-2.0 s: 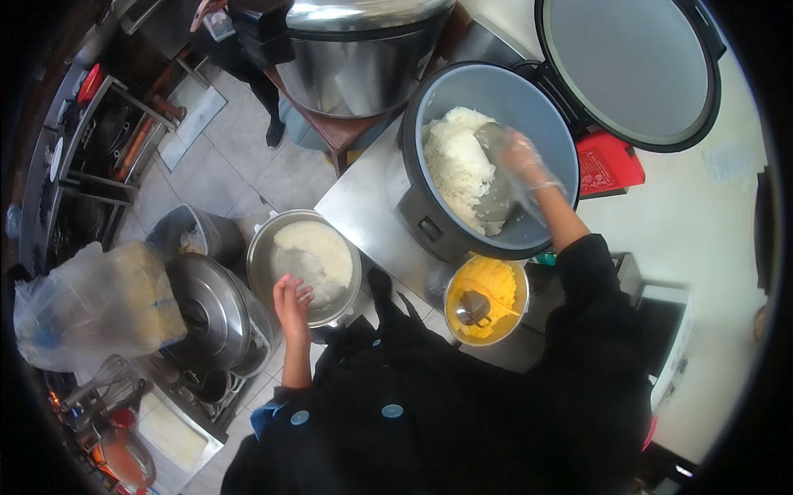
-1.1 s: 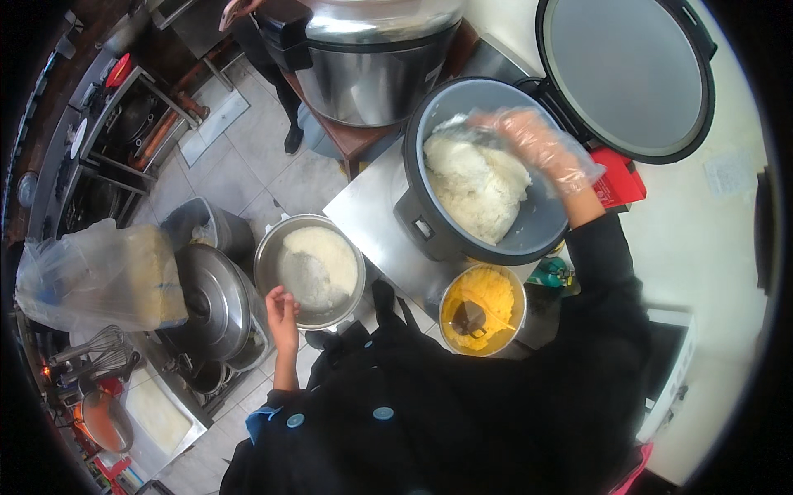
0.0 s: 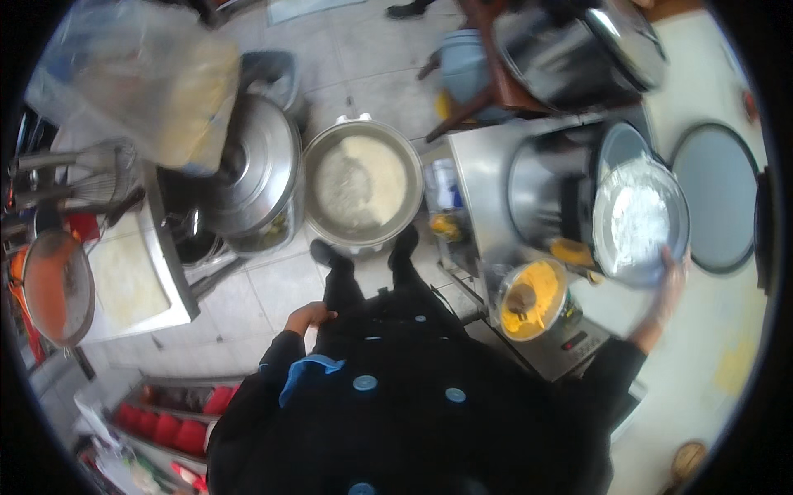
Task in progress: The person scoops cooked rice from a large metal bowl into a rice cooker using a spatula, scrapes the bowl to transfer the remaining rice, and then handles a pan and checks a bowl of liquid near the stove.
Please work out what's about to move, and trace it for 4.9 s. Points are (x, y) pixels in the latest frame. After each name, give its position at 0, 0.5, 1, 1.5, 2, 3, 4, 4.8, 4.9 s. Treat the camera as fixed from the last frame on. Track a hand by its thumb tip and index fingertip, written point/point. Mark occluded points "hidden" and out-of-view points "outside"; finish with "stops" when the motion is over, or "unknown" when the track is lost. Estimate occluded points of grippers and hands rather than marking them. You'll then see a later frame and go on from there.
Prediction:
round metal plate: (639, 223) (385, 180) (372, 176) (381, 174) (378, 180) (381, 206) (633, 200) (582, 195) (596, 202)
clump of cooked white rice: (379, 176) (379, 176) (379, 176) (378, 195) (343, 199) (373, 208) (615, 197) (605, 182) (605, 182)
left hand: (335, 319)/(321, 321) (317, 267)/(319, 268) (318, 243)/(322, 248) (320, 241)/(324, 246) (320, 241)/(324, 247) (327, 252)/(330, 259) (574, 174)/(573, 150) (605, 144)/(609, 133) (643, 153)/(644, 146)
right hand: (670, 245)/(680, 233) (394, 190)/(389, 175) (382, 184)/(374, 175) (391, 178)/(391, 174) (394, 181)/(387, 173) (402, 196)/(394, 200) (644, 224)/(650, 199) (594, 179)/(587, 169) (590, 179)/(585, 170)

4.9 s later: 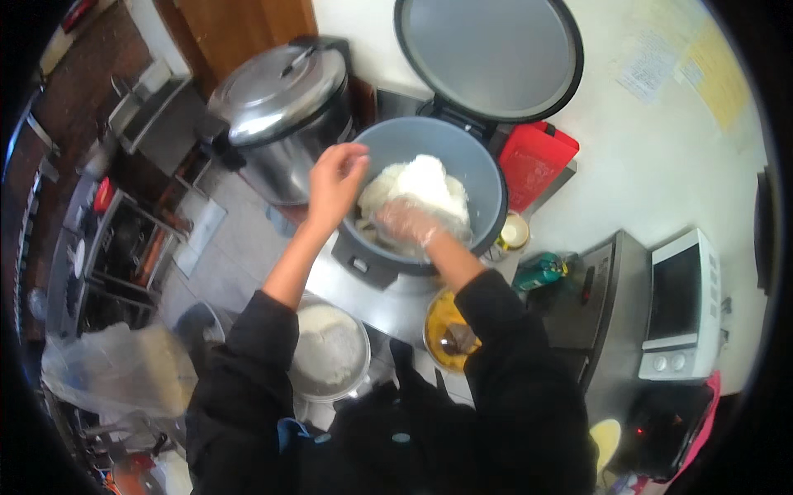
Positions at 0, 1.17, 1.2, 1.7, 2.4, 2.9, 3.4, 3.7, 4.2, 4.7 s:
round metal plate: (421, 223) (446, 155) (438, 154) (386, 181) (387, 208) (431, 201) (312, 324) (309, 313) (335, 311) (326, 338)
left hand: (359, 168)/(357, 159) (358, 188)/(357, 176) (354, 192)/(353, 178) (306, 259)/(303, 248) (307, 314)/(303, 312) (309, 383)/(307, 380) (329, 409)/(331, 411) stops
right hand: (391, 219)/(383, 217) (484, 178)/(468, 145) (475, 176)/(460, 141) (391, 172)/(395, 170) (410, 201)/(399, 184) (459, 208)/(466, 184) (322, 325)/(310, 314) (314, 321)/(310, 312) (335, 303)/(332, 298) (328, 331)/(325, 325)

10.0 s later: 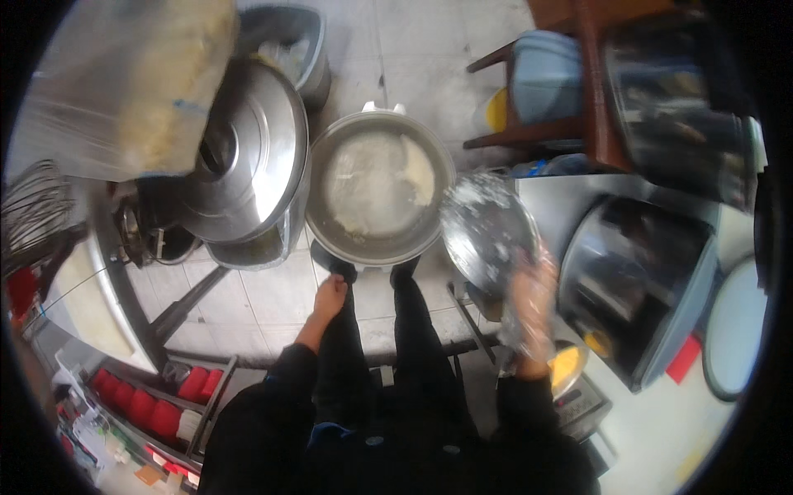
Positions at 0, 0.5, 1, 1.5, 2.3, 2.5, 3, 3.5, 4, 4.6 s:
round metal plate: (491, 235) (421, 148) (397, 175) (373, 211) (402, 217) (415, 230) (579, 302) (676, 309) (711, 332) (675, 267)
left hand: (343, 284)/(339, 277) (315, 242)/(315, 244) (315, 242)/(315, 245) (315, 245)/(318, 244) (331, 277)/(328, 271) (327, 293)/(325, 286) (493, 334)/(520, 268) (691, 294)/(692, 288) (672, 295)/(681, 291) (673, 335)/(691, 326)
right hand: (523, 249)/(533, 230) (425, 159)/(427, 149) (412, 178)/(401, 164) (380, 201)/(383, 194) (420, 218)/(424, 210) (435, 234)/(443, 229) (605, 345)/(602, 319) (678, 330)/(681, 320) (712, 353)/(726, 333) (683, 279)/(684, 270)

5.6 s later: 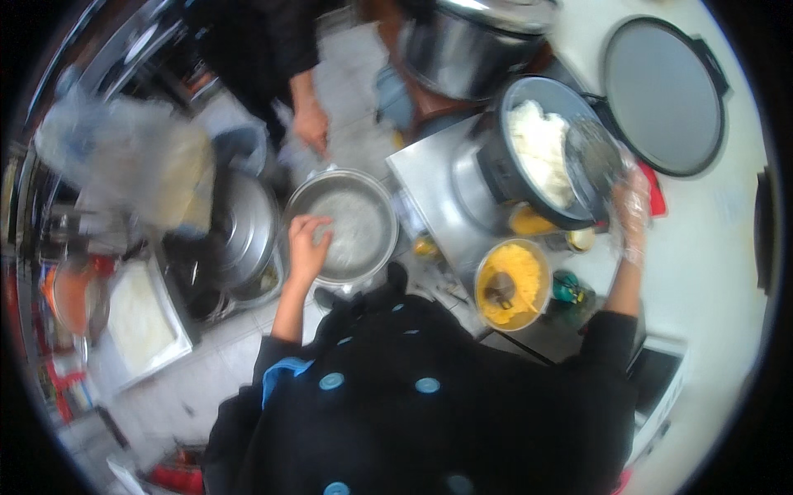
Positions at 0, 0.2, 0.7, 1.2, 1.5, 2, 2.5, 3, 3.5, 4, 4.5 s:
round metal plate: (595, 167) (605, 169) (374, 247) (359, 235) (327, 220) (337, 257) (339, 256) (359, 245) (586, 160) (545, 150) (538, 165)
left hand: (328, 234)/(328, 223) (318, 252)/(317, 241) (341, 311)/(340, 305) (339, 312)/(338, 307) (338, 314)/(337, 309) (337, 310)/(338, 307) (344, 314)/(345, 313) (338, 324)/(339, 323) (278, 286)/(280, 285) (310, 299)/(312, 299) (326, 328)/(320, 330)
right hand: (624, 183)/(626, 159) (628, 183)/(635, 172) (398, 235)/(403, 236) (368, 235)/(371, 236) (335, 221)/(332, 213) (343, 255)/(340, 257) (350, 247)/(350, 240) (382, 238)/(390, 233) (621, 188)/(629, 164) (555, 155)/(548, 139) (533, 197)/(552, 181)

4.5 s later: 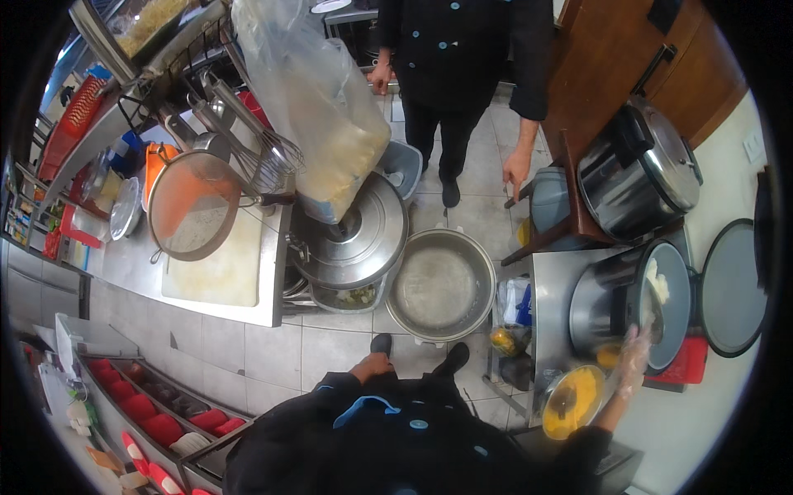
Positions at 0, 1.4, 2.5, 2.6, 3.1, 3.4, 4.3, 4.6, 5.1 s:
black frying pan: hidden (515, 302) (511, 313) (509, 315) (454, 321) (462, 279) (482, 306) (468, 323) (487, 362)
white plastic bag: hidden (514, 301) (511, 311) (509, 313) (455, 319) (465, 276) (536, 240) (535, 258) (532, 251)
left hand: (393, 370)/(384, 369) (477, 327)/(479, 322) (480, 346)/(478, 343) (474, 350)/(472, 348) (420, 390)/(415, 385) (392, 385)/(392, 377) (327, 423)/(332, 408) (308, 430)/(312, 416) (318, 426)/(324, 415)
right hand: (634, 333)/(651, 325) (533, 314)/(540, 312) (551, 324)/(557, 324) (550, 323)/(556, 323) (443, 367)/(445, 354) (504, 359)/(505, 351) (680, 244)/(674, 250) (682, 248)/(673, 248) (678, 163)/(669, 163)

